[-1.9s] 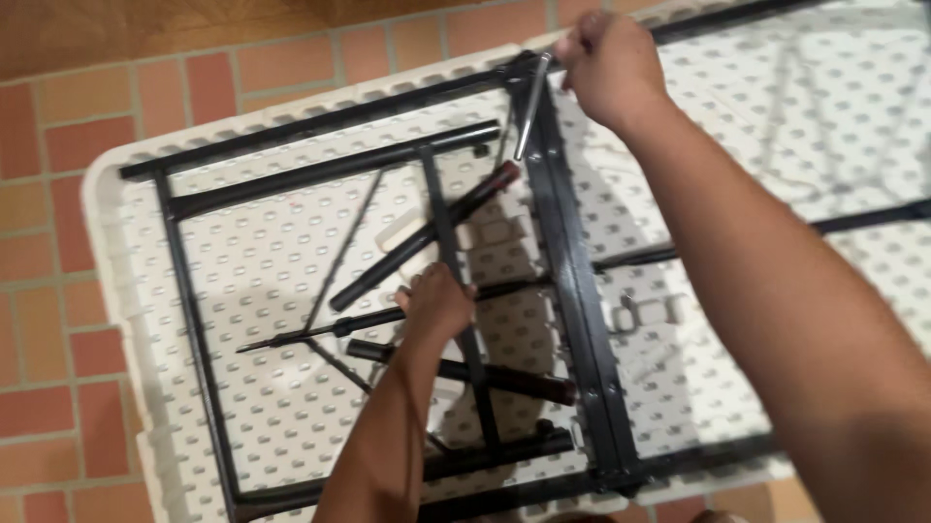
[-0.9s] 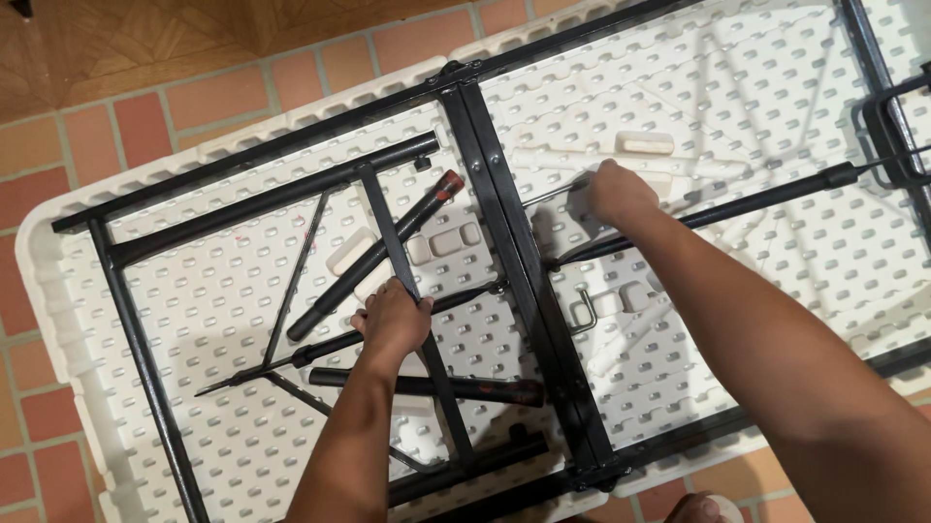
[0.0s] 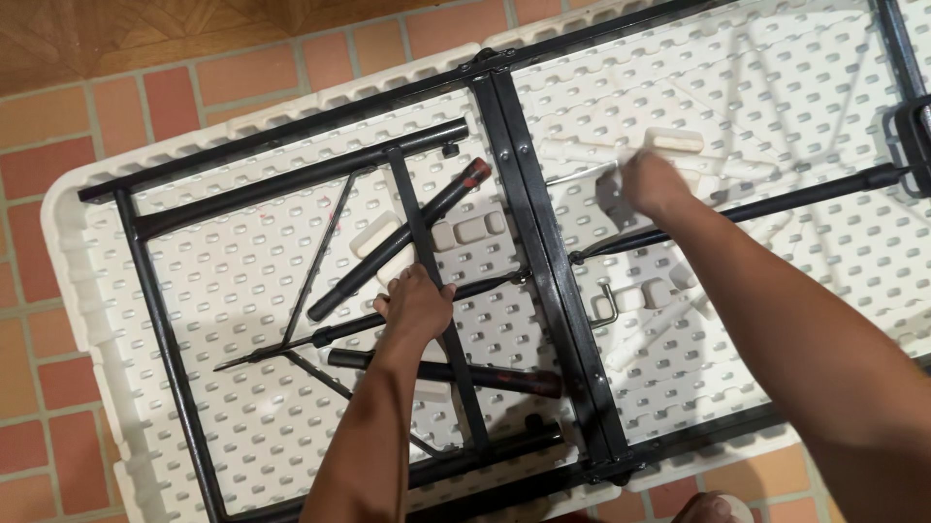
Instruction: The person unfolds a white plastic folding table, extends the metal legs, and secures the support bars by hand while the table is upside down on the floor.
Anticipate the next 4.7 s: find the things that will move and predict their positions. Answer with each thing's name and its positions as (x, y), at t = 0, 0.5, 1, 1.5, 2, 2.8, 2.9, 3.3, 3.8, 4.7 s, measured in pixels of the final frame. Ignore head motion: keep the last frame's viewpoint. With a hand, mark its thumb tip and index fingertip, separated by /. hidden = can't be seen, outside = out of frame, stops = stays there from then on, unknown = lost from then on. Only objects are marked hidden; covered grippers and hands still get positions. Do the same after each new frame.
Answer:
silver L-shaped locking pin: (580, 174) (481, 229) (485, 210) (495, 202) (507, 199) (488, 218) (484, 222) hidden hidden (430, 261)
black folding table leg frame: (433, 276) (433, 275) (432, 278) (432, 274) (433, 276) (434, 278) (433, 277) (437, 275) (413, 311) (58, 469)
left hand: (452, 289)/(424, 280) (450, 289)/(426, 278) (446, 296)/(425, 275) (451, 291)/(422, 274) (453, 287)/(424, 275) (453, 289)/(418, 270) (453, 288)/(417, 271) (455, 284)/(425, 273) (423, 301)/(398, 292) (83, 445)/(37, 402)
right hand: (621, 173)/(625, 174) (474, 265)/(464, 246) (455, 232)/(458, 224) (454, 212)/(459, 209) (486, 220)/(485, 205) (494, 241)/(484, 217) (493, 243)/(482, 215) (495, 243)/(487, 218) (473, 282)/(468, 227) (398, 376)/(379, 307)

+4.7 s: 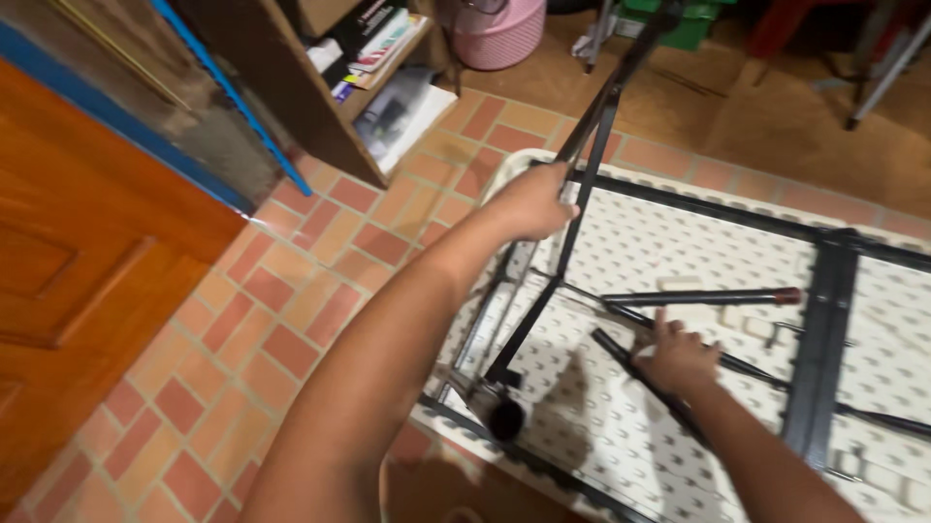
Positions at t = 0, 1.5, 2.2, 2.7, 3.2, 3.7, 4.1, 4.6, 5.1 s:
black folding table leg frame: (545, 211) (399, 132) (407, 146) stops
black leg extension tube with reddish cap: (655, 388) (655, 388) (655, 388) (655, 388) (649, 382) (639, 371) (642, 370) (609, 335) (610, 322)
left hand: (578, 209)/(570, 176) (431, 145)/(435, 77) (433, 137)/(440, 81) (422, 129)/(436, 109) (415, 230)/(434, 222) (421, 254)/(439, 244) (425, 257)/(441, 247) (429, 260)/(442, 250) (417, 264)/(431, 257)
right hand: (634, 362)/(662, 308) (598, 291)/(617, 291) (620, 301)/(615, 282) (570, 260)/(581, 204) (596, 357)/(609, 333) (588, 338)/(602, 329) (593, 341)/(603, 327) (567, 319)/(560, 292) (574, 293)/(575, 273)

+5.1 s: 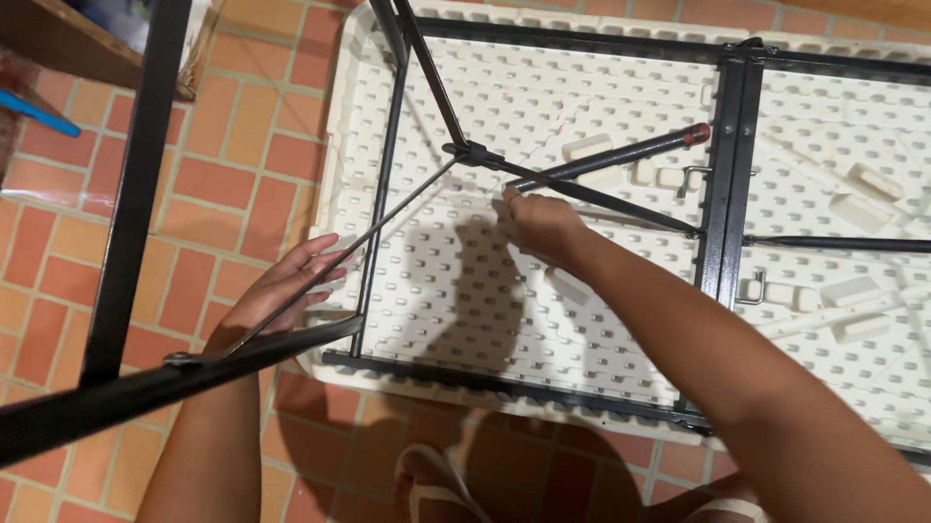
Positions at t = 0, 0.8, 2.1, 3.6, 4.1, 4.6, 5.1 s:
black folding table leg frame: (140, 153) (163, 183) (27, 270) stops
black leg extension tube with reddish cap: (560, 244) (442, 163) hidden hidden hidden hidden hidden
left hand: (316, 264)/(333, 243) (27, 319)/(167, 244) unknown
right hand: (514, 228)/(509, 204) outside (154, 344)/(144, 354) (133, 381)/(109, 361) (139, 379)/(108, 361) (140, 371)/(103, 347) (100, 343)/(100, 326)

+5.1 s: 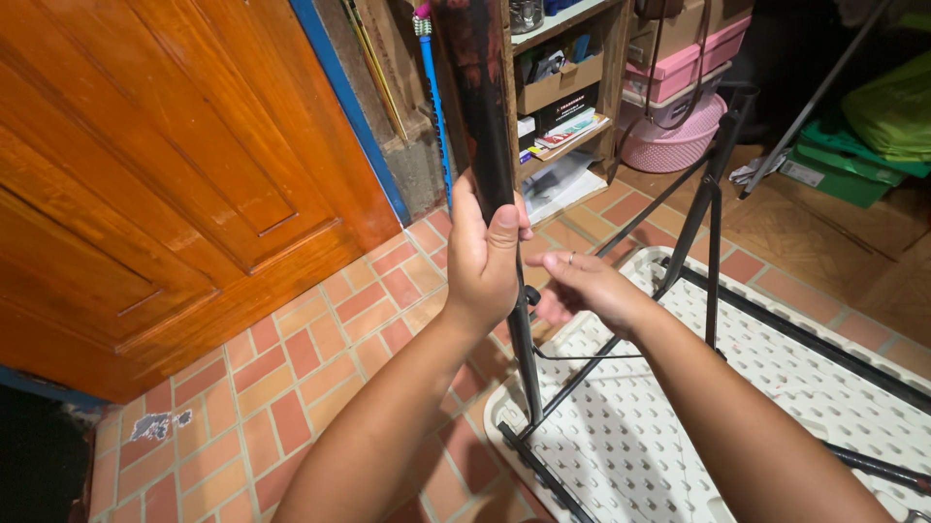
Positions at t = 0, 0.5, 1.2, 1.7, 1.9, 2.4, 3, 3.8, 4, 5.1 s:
black leg extension tube with reddish cap: (490, 153) (486, 157) (491, 162) (483, 174) (483, 141) stops
black leg extension tube with reddish cap: (880, 468) (880, 468) (880, 468) (880, 468) (880, 468) (880, 468) (825, 422) (855, 418) (853, 424) (858, 412)
left hand: (511, 206)/(501, 164) (505, 205)/(497, 165) (506, 209)/(501, 175) (506, 224)/(478, 187) (563, 268)/(514, 218) (792, 360)/(824, 288) (773, 387)/(801, 341) (758, 384)/(767, 361) (759, 384)/(767, 362) (739, 387)/(764, 354)
right hand: (545, 264)/(522, 261) (538, 294)/(519, 287) (528, 292)/(518, 303) (522, 298)/(508, 301) (545, 309)/(533, 289) (764, 373)/(771, 339) outside (817, 398)/(820, 397) (744, 414)/(740, 398) (724, 379)/(726, 382)

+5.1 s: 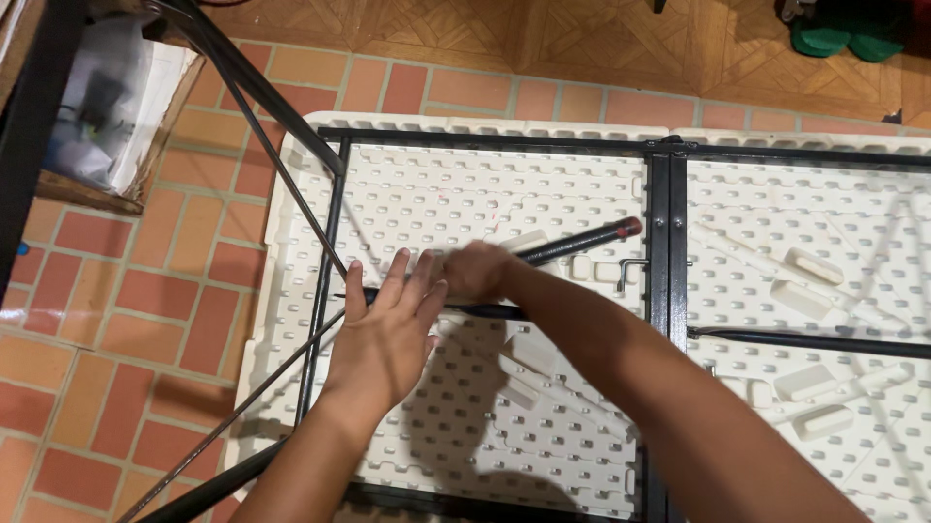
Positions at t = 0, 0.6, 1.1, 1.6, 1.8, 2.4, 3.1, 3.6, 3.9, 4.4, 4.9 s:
black leg extension tube with reddish cap: (545, 253) (605, 246) (259, 245) hidden hidden hidden hidden hidden hidden hidden hidden
left hand: (434, 334)/(439, 277) (493, 297)/(465, 254) (447, 87)/(443, 85) outside outside outside outside outside outside outside outside
right hand: (450, 285)/(456, 282) (571, 182)/(568, 125) (528, 238)/(560, 176) (456, 297)/(463, 251) (451, 285)/(455, 263) (413, 271)/(418, 245) (305, 156)/(297, 80) (266, 150)/(251, 78) (272, 111)/(277, 83) (296, 181)/(290, 160) (296, 233)/(293, 206)

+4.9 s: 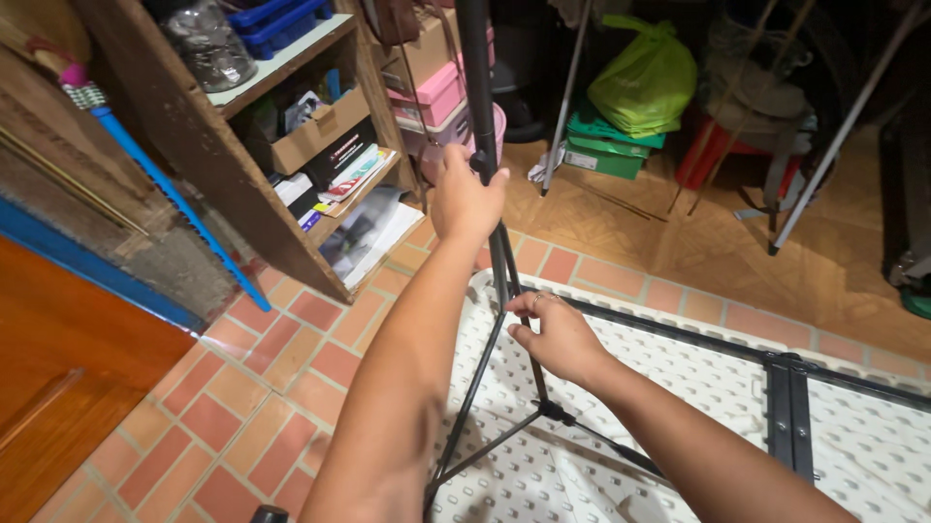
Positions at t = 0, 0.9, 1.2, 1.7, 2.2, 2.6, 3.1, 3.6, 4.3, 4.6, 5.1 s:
left hand: (502, 171)/(467, 158) (441, 143)/(463, 173) (441, 134)/(450, 158) (462, 146)/(472, 176) (480, 153)/(457, 165) (478, 159)/(456, 164) (493, 170)/(447, 156) (563, 380)/(566, 369) (626, 443)/(645, 421) outside outside
right hand: (512, 329)/(510, 311) (519, 341)/(517, 323) (521, 339)/(518, 321) (518, 343)/(514, 324) (519, 340)/(516, 324) (518, 337)/(516, 318) (586, 351)/(582, 317) (701, 483)/(695, 434) outside outside outside

